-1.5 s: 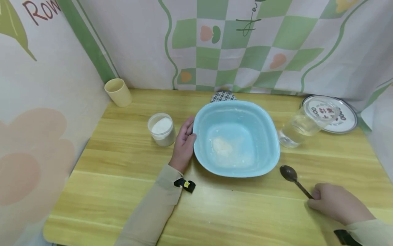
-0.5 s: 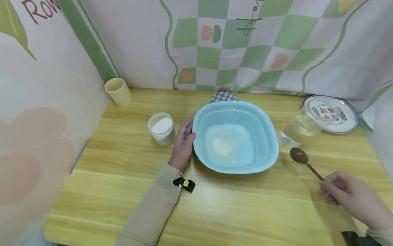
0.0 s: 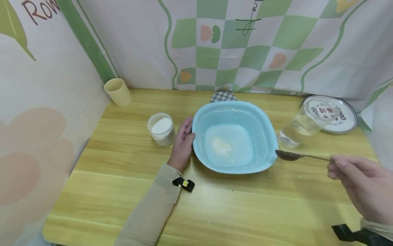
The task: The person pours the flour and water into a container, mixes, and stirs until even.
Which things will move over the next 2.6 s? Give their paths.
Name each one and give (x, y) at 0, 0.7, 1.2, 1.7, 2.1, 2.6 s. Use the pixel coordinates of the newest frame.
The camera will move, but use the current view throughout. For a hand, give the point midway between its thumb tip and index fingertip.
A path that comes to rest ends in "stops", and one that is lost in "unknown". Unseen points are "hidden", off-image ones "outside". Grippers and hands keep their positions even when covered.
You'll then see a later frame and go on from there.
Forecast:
light blue plastic basin: (235, 137) (236, 143) (238, 150) stops
dark brown spoon: (301, 156) (272, 147) (263, 149) (255, 144) (254, 150) (250, 159)
left hand: (201, 124) (203, 126) (205, 125) (209, 126) stops
right hand: (343, 160) (305, 149) (293, 147) (284, 145) (278, 151) (272, 162)

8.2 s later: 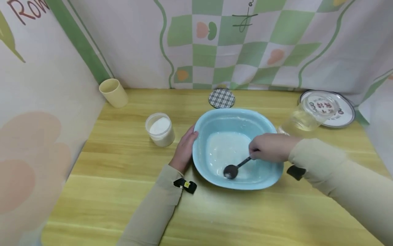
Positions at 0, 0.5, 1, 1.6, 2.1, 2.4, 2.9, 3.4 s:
dark brown spoon: (238, 166) (228, 139) (247, 163) (230, 139) (229, 151) (229, 159) (218, 146) (225, 132)
right hand: (260, 157) (252, 138) (267, 156) (253, 139) unknown

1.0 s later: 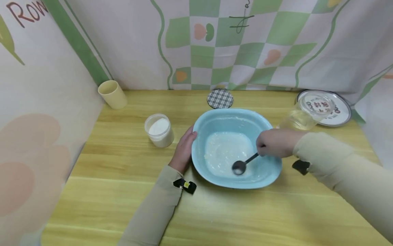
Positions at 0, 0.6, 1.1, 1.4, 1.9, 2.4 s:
dark brown spoon: (246, 163) (228, 139) (228, 150) (227, 159) (216, 146) (224, 132)
right hand: (265, 155) (251, 139) unknown

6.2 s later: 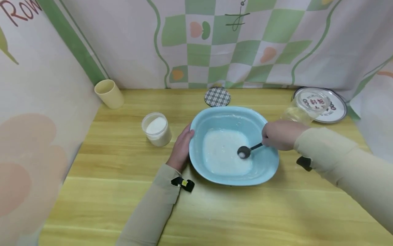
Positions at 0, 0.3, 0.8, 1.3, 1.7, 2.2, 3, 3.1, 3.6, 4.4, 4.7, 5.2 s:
dark brown spoon: hidden (229, 157) (238, 133) (237, 139) (237, 144) (244, 154) (252, 155) (244, 164) (215, 138) (221, 129) (217, 131) (217, 131)

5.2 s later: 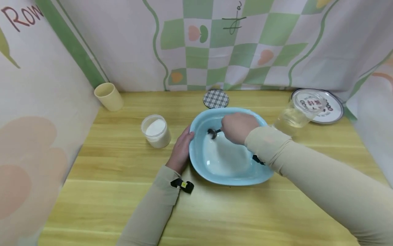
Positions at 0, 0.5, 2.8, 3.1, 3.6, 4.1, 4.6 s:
dark brown spoon: (216, 132) (222, 130) (239, 164) (218, 159) (215, 133) (250, 137) (227, 160)
right hand: (234, 132) (240, 130) (256, 157) (239, 154) (237, 131) (271, 131) (247, 154)

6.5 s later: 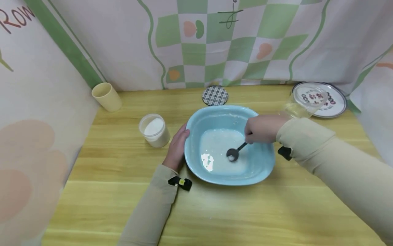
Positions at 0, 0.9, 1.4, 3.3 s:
dark brown spoon: hidden (245, 144) (214, 147) hidden

